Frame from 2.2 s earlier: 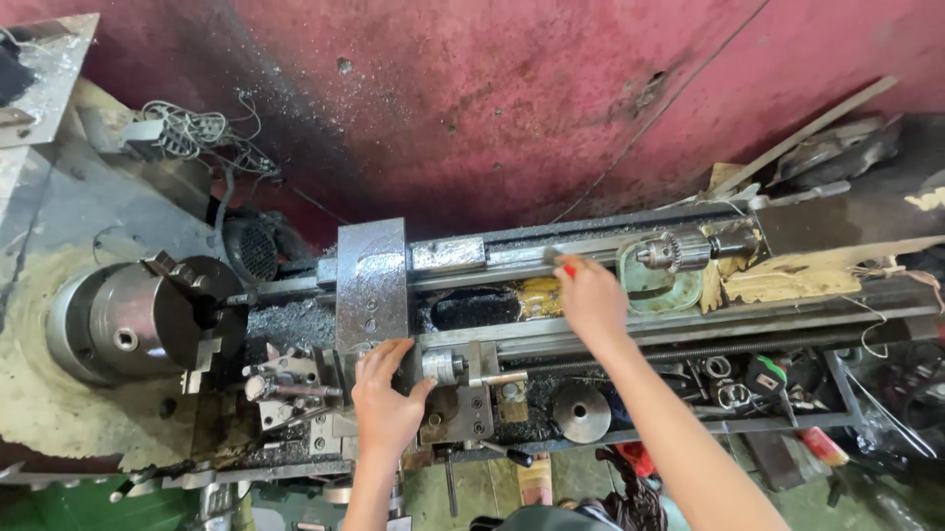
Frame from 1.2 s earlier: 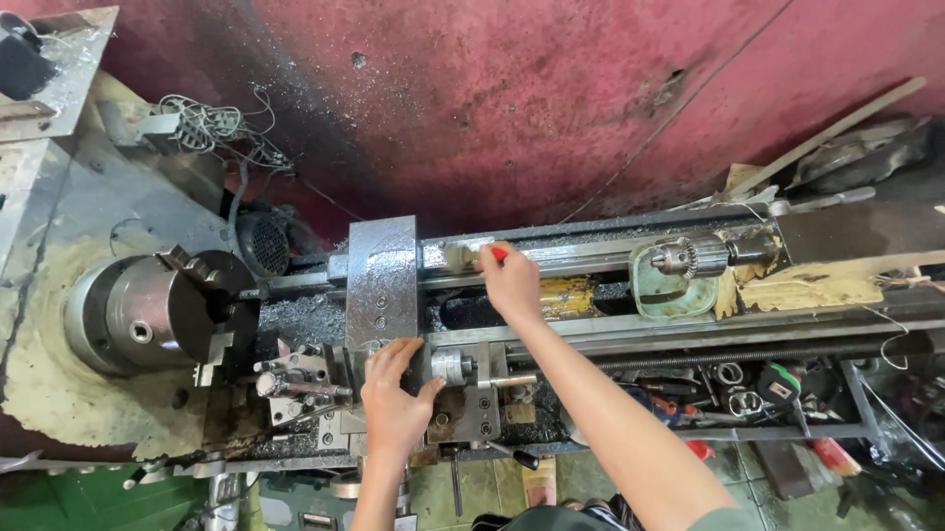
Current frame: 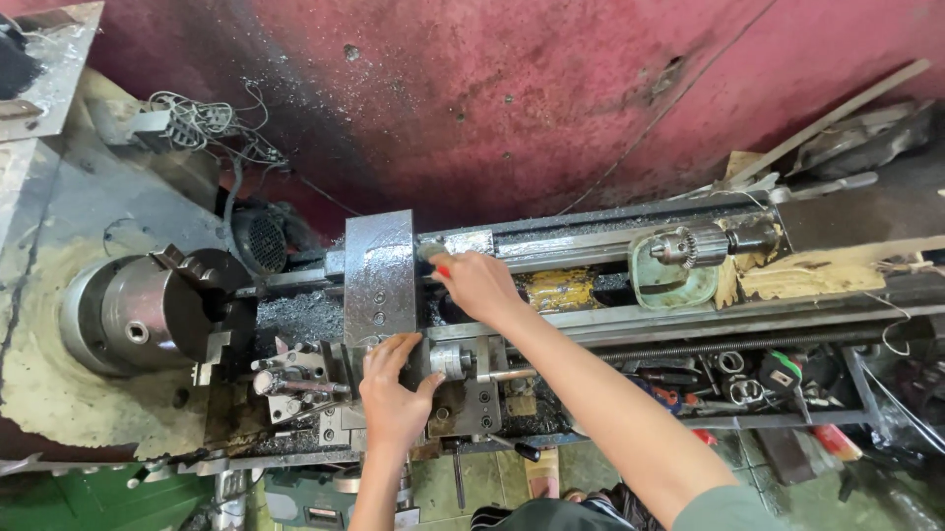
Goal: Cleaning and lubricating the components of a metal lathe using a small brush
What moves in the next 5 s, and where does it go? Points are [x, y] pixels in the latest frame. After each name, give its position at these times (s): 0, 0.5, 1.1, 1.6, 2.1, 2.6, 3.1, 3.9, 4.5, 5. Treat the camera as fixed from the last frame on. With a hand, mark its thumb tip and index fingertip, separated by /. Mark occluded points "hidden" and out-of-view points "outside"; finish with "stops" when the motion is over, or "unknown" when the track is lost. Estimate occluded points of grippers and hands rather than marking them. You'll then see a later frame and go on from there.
small red-handled brush: [437, 263] [441, 269] [520, 236] [541, 228] [540, 239] [520, 242] [451, 281] [497, 272] [517, 268] [602, 264]
right hand: [436, 275]/[434, 261] [441, 284]/[437, 269] [536, 231]/[529, 234] [554, 224]/[548, 226] [551, 235]/[547, 239] [529, 246]/[517, 243] [457, 297]/[447, 282] [502, 282]/[494, 272] [525, 276]/[518, 269] [601, 272]/[601, 258]

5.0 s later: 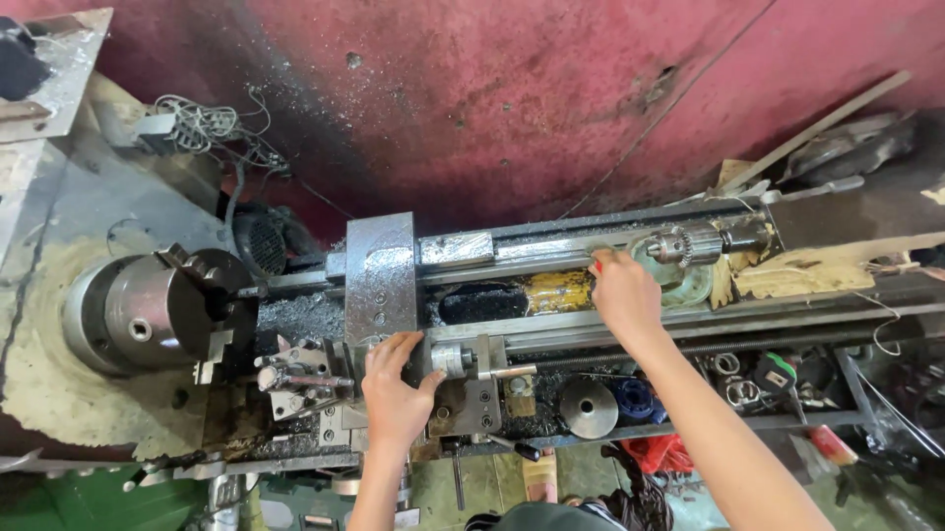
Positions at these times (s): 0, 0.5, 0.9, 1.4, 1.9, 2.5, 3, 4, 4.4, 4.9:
small red-handled brush: [598, 263] [569, 237] [557, 253] [536, 250] [562, 243] [548, 254] [538, 253] [532, 266] [564, 281] [456, 275]
right hand: [597, 270]/[597, 256] [568, 245]/[568, 237] [552, 256]/[554, 252] [545, 242]/[540, 247] [570, 244]/[566, 243] [544, 261]/[545, 254] [544, 253]/[540, 250] [541, 266]/[535, 261] [569, 286]/[566, 277] [465, 278]/[457, 276]

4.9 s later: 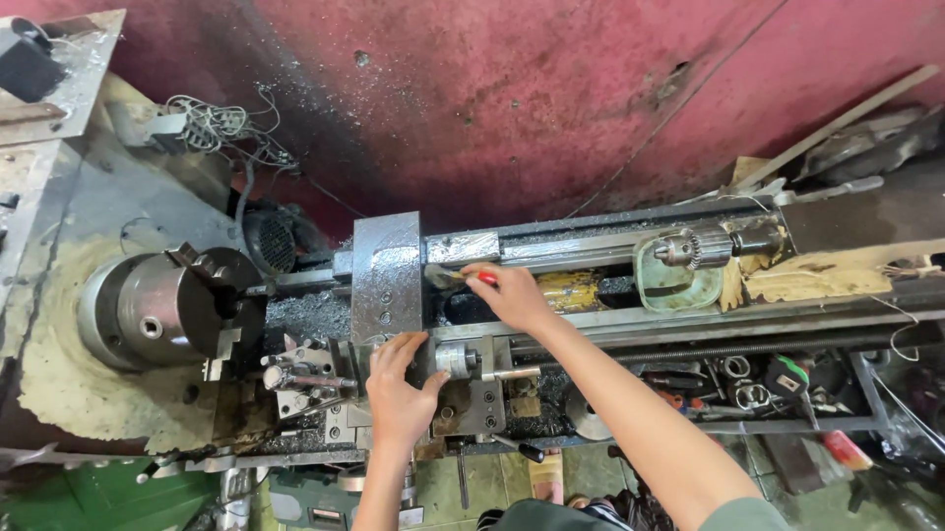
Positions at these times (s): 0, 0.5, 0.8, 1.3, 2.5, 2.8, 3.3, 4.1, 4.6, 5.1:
small red-handled brush: [461, 276] [542, 277] [513, 287] [614, 290] [580, 340] [500, 314] [551, 320] [594, 324] [610, 319] [614, 332]
right hand: [470, 279]/[462, 276] [549, 281]/[543, 274] [519, 290]/[514, 282] [614, 304]/[615, 293] [582, 343]/[585, 338] [506, 301]/[501, 308] [557, 311]/[556, 312] [604, 323]/[599, 324] [614, 319]/[614, 318] [612, 334]/[624, 344]

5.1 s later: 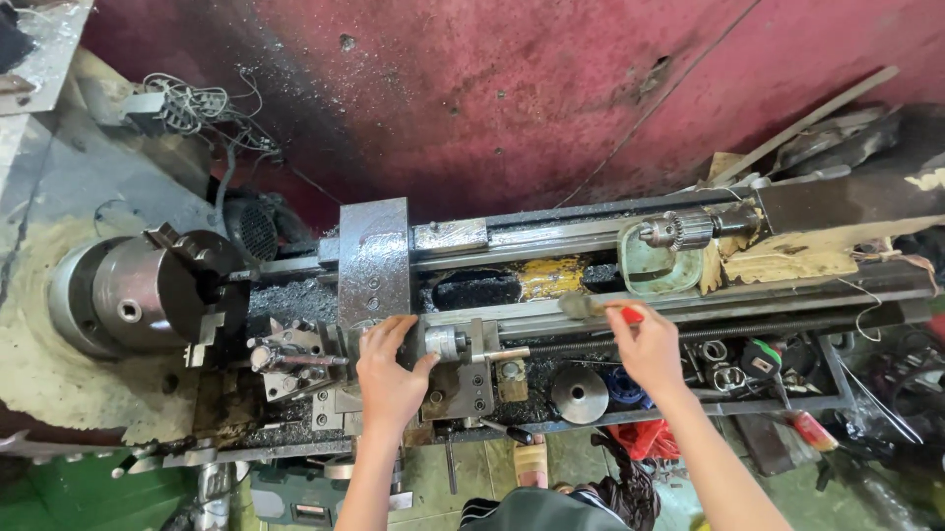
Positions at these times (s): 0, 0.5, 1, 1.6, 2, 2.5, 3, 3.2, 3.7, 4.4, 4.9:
small red-handled brush: [600, 310] [562, 329] [589, 324] [562, 328] [600, 321] [630, 320] [596, 328] [597, 321] [529, 325] [564, 306] [560, 315]
right hand: [598, 312]/[609, 322] [560, 336]/[562, 337] [599, 336]/[595, 335] [568, 341]/[563, 335] [607, 332]/[602, 326] [640, 322]/[636, 321] [592, 337]/[599, 338] [593, 327]/[598, 333] [530, 331]/[530, 330] [567, 303]/[567, 306] [563, 317]/[560, 315]

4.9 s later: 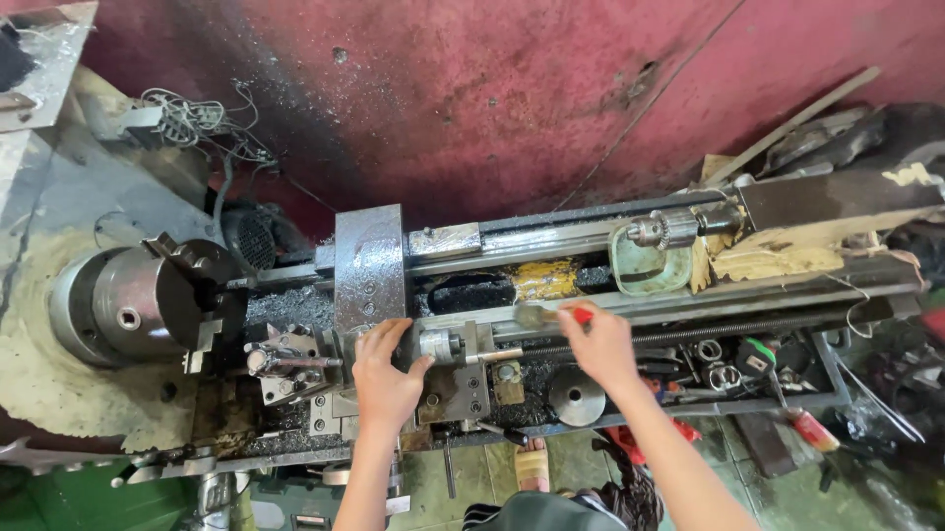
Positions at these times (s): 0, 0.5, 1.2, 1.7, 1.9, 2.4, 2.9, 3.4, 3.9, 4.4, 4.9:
small red-handled brush: [552, 316] [584, 307] [592, 278] [516, 292] [550, 285] [544, 281] [548, 282] [509, 285] [457, 281] [437, 298] [456, 280]
right hand: [555, 317]/[552, 316] [596, 308]/[591, 306] [592, 281]/[592, 278] [515, 291]/[518, 288] [547, 282]/[551, 283] [540, 289]/[539, 281] [548, 287]/[547, 284] [503, 289]/[503, 279] [460, 289]/[450, 277] [436, 305]/[430, 300] [446, 280]/[454, 292]

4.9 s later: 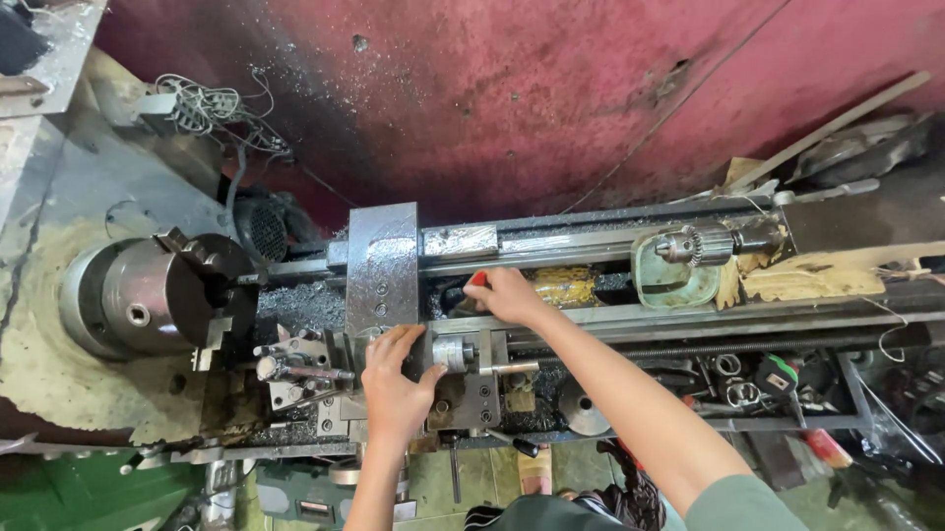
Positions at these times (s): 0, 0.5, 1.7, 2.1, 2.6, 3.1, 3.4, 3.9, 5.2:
small red-handled brush: [474, 288] [525, 265] [571, 271] [550, 286] [588, 277] [549, 282] [591, 281] [587, 282] [541, 283]
right hand: [464, 287]/[471, 299] [512, 266]/[536, 281] [559, 270]/[579, 287] [552, 284]/[557, 288] [583, 272]/[591, 285] [552, 276]/[547, 280] [590, 276]/[589, 286] [582, 276]/[578, 288] [544, 276]/[537, 279]

